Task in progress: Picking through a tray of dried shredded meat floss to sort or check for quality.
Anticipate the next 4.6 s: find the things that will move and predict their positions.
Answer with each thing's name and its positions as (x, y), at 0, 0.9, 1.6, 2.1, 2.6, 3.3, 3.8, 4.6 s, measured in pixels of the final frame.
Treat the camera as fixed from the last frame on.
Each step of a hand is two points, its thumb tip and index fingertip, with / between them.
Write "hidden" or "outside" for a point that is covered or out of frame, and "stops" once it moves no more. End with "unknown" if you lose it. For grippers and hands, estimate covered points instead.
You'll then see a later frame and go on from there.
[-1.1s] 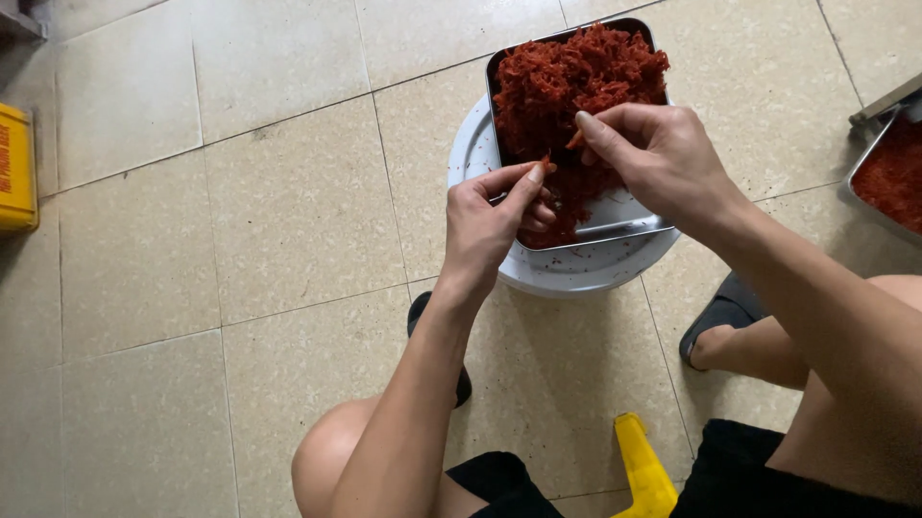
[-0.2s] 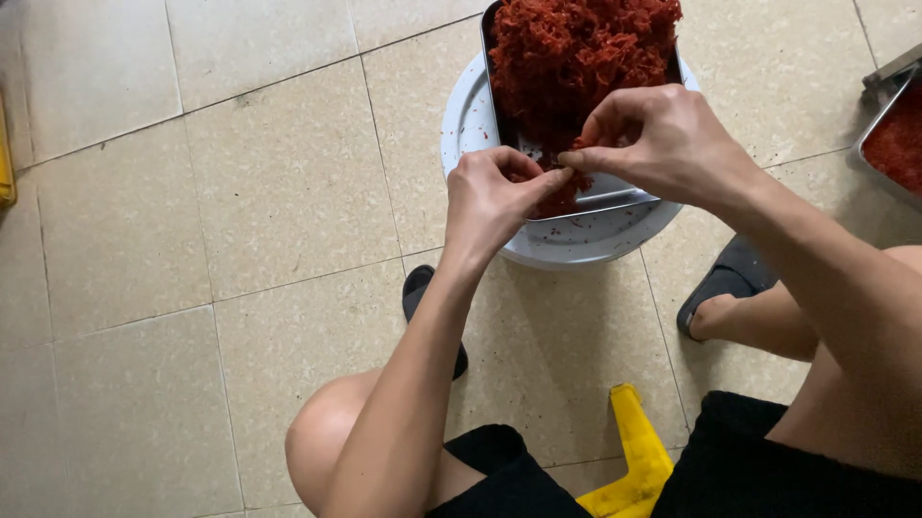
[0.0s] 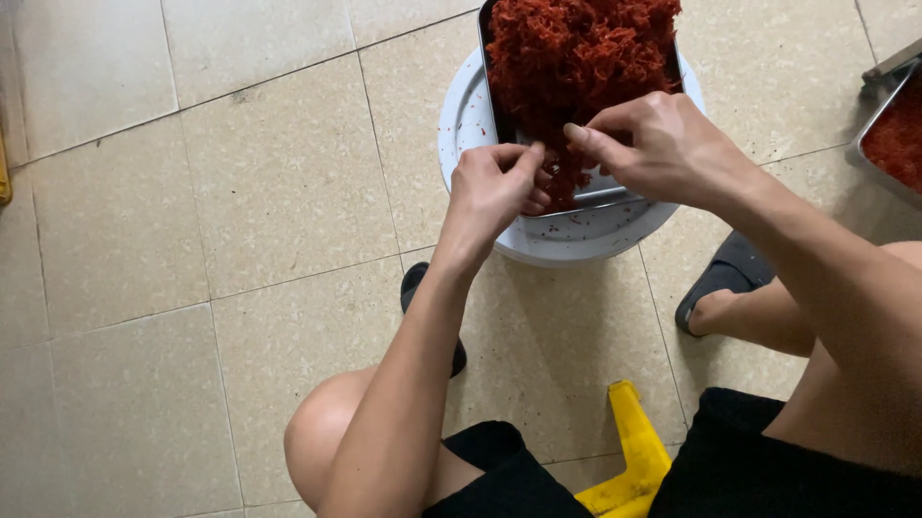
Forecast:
small clump of red meat floss: (549, 155) (550, 132) (533, 110) (538, 115) (555, 119) (539, 111) (554, 115) (550, 111)
left hand: (542, 149)/(547, 167) (528, 136)/(520, 92) (514, 122)/(521, 82) (525, 127)/(526, 79) (539, 131)/(540, 79) (525, 126)/(518, 74) (547, 122)/(552, 109) (538, 116)/(538, 94)
right hand: (579, 144)/(586, 141) (569, 132)/(569, 120) (618, 63)/(616, 56) (607, 68)/(607, 67) (567, 119)/(574, 110) (580, 124)/(571, 92) (569, 129)/(567, 117) (584, 117)/(579, 95)

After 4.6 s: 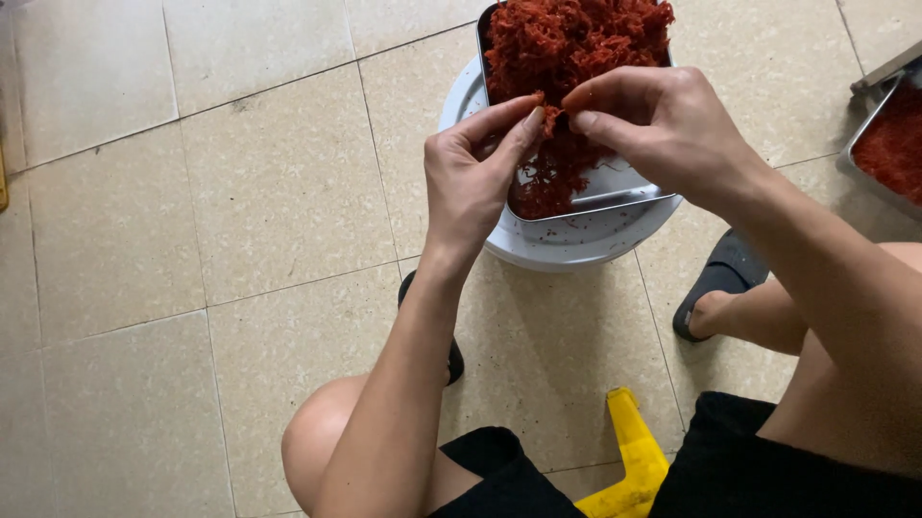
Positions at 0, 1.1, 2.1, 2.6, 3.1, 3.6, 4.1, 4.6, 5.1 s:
left hand: (535, 122)/(535, 100) (531, 127)/(529, 99) (526, 116)/(537, 105) (530, 116)/(535, 111) (508, 111)/(508, 104) (539, 120)/(539, 108) (531, 114)/(531, 94) (548, 127)/(542, 97) (536, 122)/(522, 79)
right hand: (581, 124)/(576, 101) (579, 133)/(569, 112) (574, 141)/(561, 113) (575, 108)/(583, 104) (587, 115)/(588, 102) (577, 116)/(578, 109) (581, 118)/(575, 111) (574, 119)/(576, 110) (578, 110)/(583, 105)

